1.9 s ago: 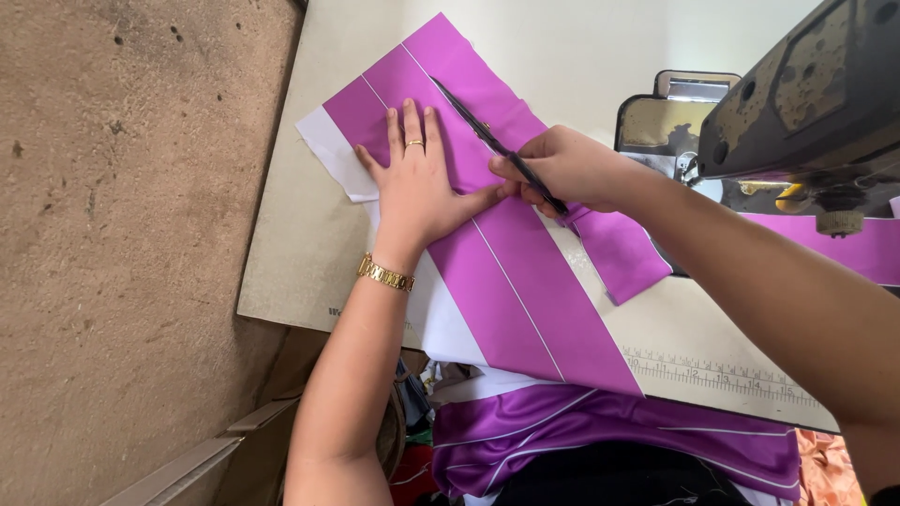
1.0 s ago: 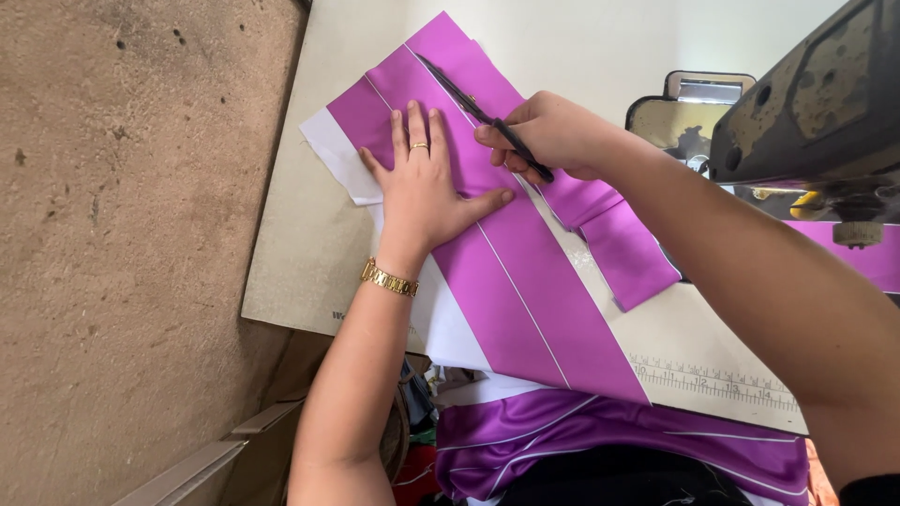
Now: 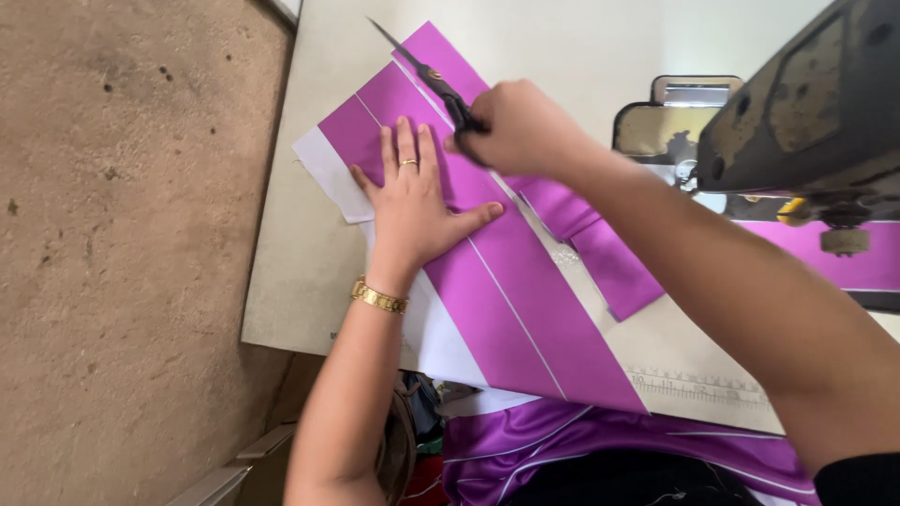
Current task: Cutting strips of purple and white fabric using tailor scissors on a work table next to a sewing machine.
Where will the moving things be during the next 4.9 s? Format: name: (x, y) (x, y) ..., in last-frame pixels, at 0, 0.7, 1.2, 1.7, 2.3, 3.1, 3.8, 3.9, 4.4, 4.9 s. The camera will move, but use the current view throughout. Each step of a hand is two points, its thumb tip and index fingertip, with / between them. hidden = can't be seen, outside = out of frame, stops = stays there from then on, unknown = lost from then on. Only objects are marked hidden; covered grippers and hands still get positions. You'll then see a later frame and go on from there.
black tailor scissors: (437, 83) (714, 322) (882, 353) (616, 299) (773, 242) (703, 336) (649, 362) (648, 360) (645, 360) (628, 341)
purple and white fabric panel: (456, 256) (456, 256) (456, 256) (456, 256) (451, 226) (442, 161) (445, 190) (445, 195) (445, 195) (450, 202)
purple fabric strip: (551, 197) (664, 242) (761, 256) stops
left hand: (504, 208)/(422, 121) (429, 148)/(376, 93) (477, 206)/(448, 163) (538, 301)/(491, 217) (552, 323)/(501, 225) (533, 247)/(497, 180) (557, 319)/(488, 239) (556, 320)/(488, 240) (557, 318)/(488, 240) (565, 326)/(495, 246)
right hand: (449, 141)/(487, 152) (735, 392)/(778, 384) outside (683, 366)/(692, 339) (794, 311)/(840, 305) (763, 429)/(755, 372) (707, 429)/(678, 444) (707, 425)/(679, 441) (701, 435)/(677, 438) (674, 405)/(656, 419)

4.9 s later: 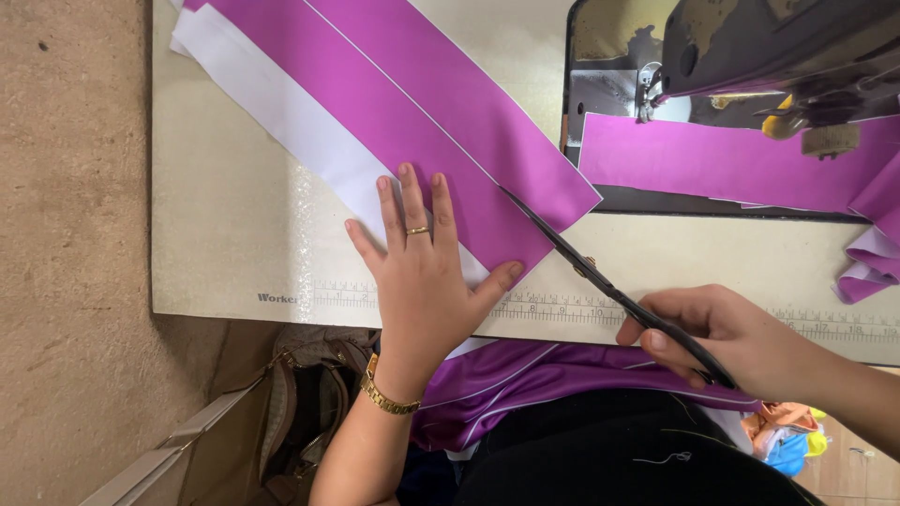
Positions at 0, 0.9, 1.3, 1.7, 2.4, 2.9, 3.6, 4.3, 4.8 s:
black tailor scissors: (591, 273) (578, 263) (562, 239) (567, 240) (578, 263) (556, 243) (564, 238) (550, 218) (536, 206)
purple and white fabric panel: (377, 124) (379, 136) (377, 136) (375, 135) (377, 144) (377, 136) (386, 134) (386, 140) (369, 137)
purple fabric strip: (457, 91) (463, 102) (462, 101) (464, 101) (463, 109) (466, 102) (482, 101) (480, 102) (463, 96)
left hand: (523, 263)/(438, 176) (538, 277)/(451, 186) (547, 285)/(460, 191) (511, 216)/(415, 116) (533, 240)/(433, 137) (544, 251)/(442, 147) (571, 270)/(467, 159) (580, 276)/(478, 169) (580, 278)/(480, 176)
right hand: (639, 337)/(620, 351) (617, 329)/(605, 339) (599, 300)/(596, 321) (612, 299)/(600, 322) (615, 333)/(613, 347) (590, 307)/(637, 333) (593, 300)/(635, 329) (584, 282)/(627, 309) (566, 265)/(607, 291)

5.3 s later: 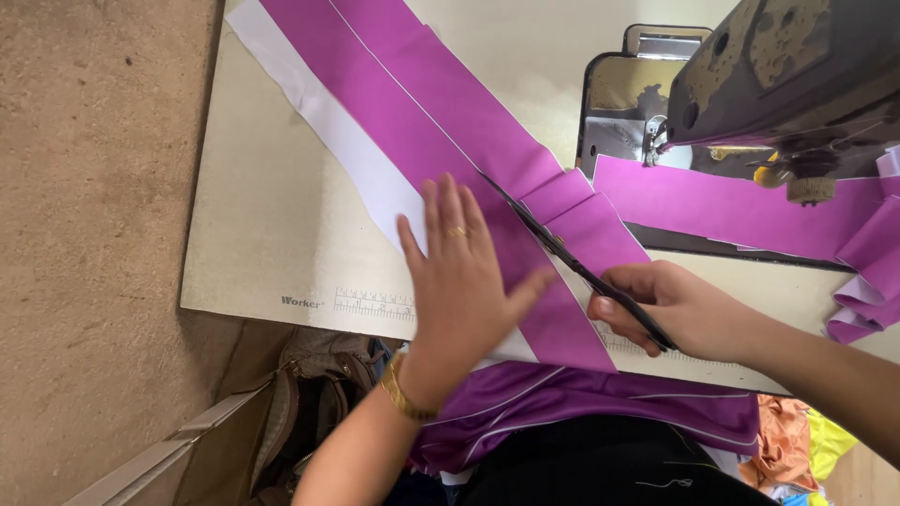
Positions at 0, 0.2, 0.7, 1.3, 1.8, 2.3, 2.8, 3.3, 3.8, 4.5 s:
black tailor scissors: (554, 245) (547, 239) (548, 241) (532, 224) (511, 199) (487, 173) (484, 173) (483, 174) (462, 150) (437, 124)
purple fabric strip: (492, 132) (490, 131) (474, 130) stops
left hand: (556, 267)/(466, 187) (541, 254)/(442, 174) (545, 263)/(442, 176) (550, 270)/(451, 183) (549, 263)/(450, 184) (552, 271)/(449, 183) stops
right hand: (590, 303)/(607, 328) (576, 293)/(605, 320) (575, 302)/(609, 327) (556, 286)/(591, 309) (526, 253)/(571, 280) (493, 219)/(544, 251) (492, 221)/(544, 253) (487, 225)/(536, 246) (462, 199)/(520, 222) (430, 157)/(492, 194)

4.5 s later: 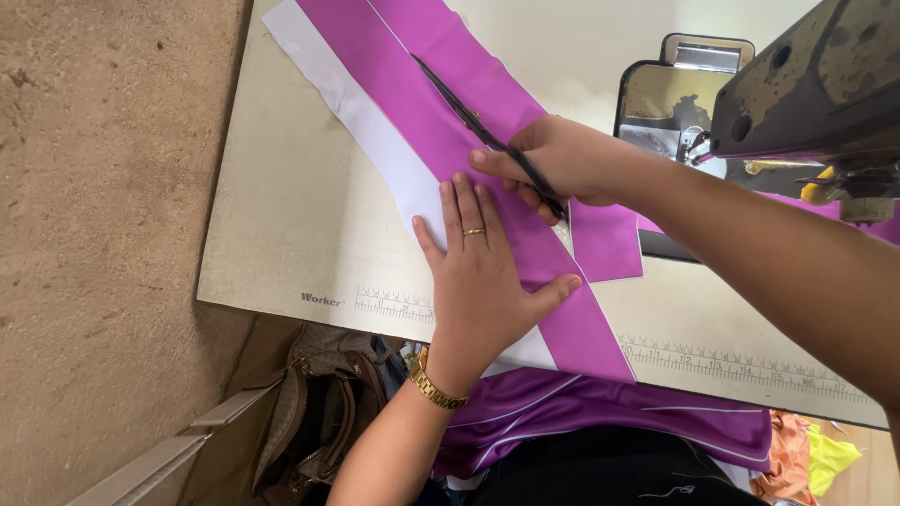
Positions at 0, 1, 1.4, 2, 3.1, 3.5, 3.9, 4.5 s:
black tailor scissors: (475, 125) (433, 75) (417, 56) (404, 33) (739, 313) outside (703, 342) (642, 335)
purple and white fabric panel: (429, 163) (429, 163) (429, 163) (429, 163) (458, 163) (480, 64) (492, 81) (498, 106)
purple fabric strip: (506, 107) (506, 107) (506, 107) (506, 107) (707, 267) (875, 271) (853, 257) (853, 257)
left hand: (585, 281)/(479, 185) (581, 280)/(478, 185) (580, 279)/(479, 185) (582, 279)/(480, 184) (581, 283)/(499, 175) (550, 35)/outside (581, 205)/(544, 109) (565, 251)/(514, 136)
right hand: (465, 159)/(527, 198) (425, 109)/(473, 138) (402, 87)/(451, 119) (389, 59)/(443, 90) (777, 318)/(805, 303) (856, 365)/(868, 324) (774, 436)/(733, 414) (714, 396)/(663, 419)

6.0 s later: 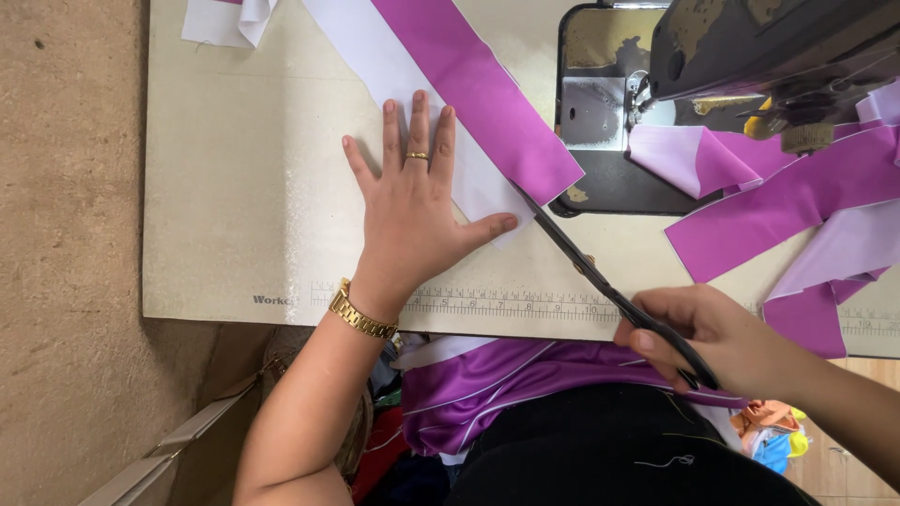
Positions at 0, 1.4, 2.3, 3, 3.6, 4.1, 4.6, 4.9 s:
black tailor scissors: (589, 271) (550, 227) (549, 233) (541, 226) (539, 224) (550, 236) (538, 225) (538, 224)
purple and white fabric panel: (422, 73) (417, 74) (427, 89) (430, 95) (429, 113) (431, 126) (427, 132) (425, 133)
left hand: (517, 220)/(446, 105) (535, 240)/(436, 121) (566, 278)/(470, 162) (573, 284)/(477, 175) (605, 321)/(505, 204) (612, 336)/(517, 223) (621, 360)/(526, 243) (622, 363)/(526, 248)
right hand: (629, 338)/(625, 352) (565, 284)/(609, 307) (564, 296)/(611, 316) (553, 289)/(606, 310) (555, 281)/(597, 311) (571, 296)/(612, 315) (557, 284)/(615, 299) (557, 285)/(616, 292)

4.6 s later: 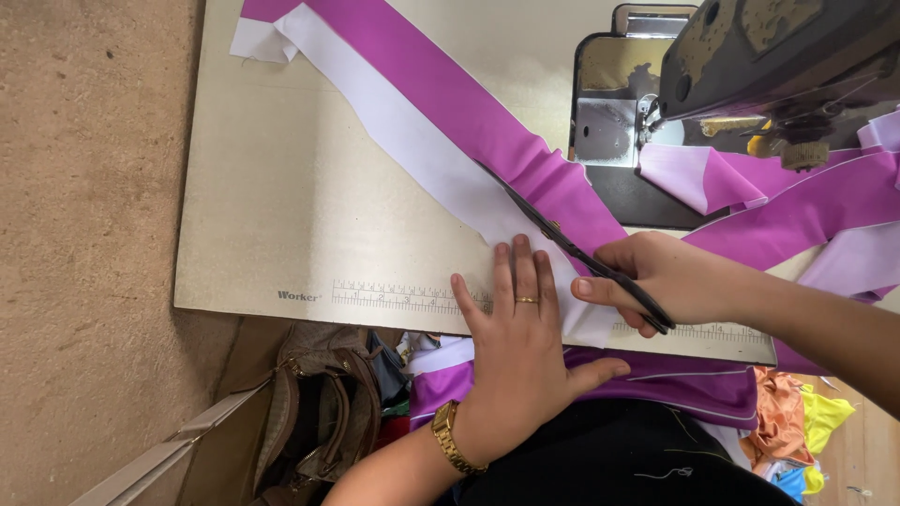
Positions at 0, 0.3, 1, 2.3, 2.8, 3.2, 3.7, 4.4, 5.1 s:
black tailor scissors: (553, 233) (552, 232) (536, 214) (487, 166) (551, 236) (543, 233) (512, 201) (493, 186) (460, 160)
purple and white fabric panel: (453, 142) (451, 142) (451, 141) (442, 135) (427, 148) (433, 151) (416, 150) stops
left hand: (631, 366)/(541, 249) (631, 369)/(541, 254) (633, 384)/(548, 262) (641, 398)/(556, 276) (538, 295)/(512, 270) (532, 261)/(451, 187) (545, 284)/(468, 207) stops
right hand: (569, 290)/(625, 305) (569, 291)/(626, 299) (547, 268)/(615, 292) (488, 207)/(572, 250) (573, 288)/(625, 310) (569, 285)/(621, 310) (528, 252)/(594, 274) (501, 233)/(583, 259) (460, 206)/(534, 226)

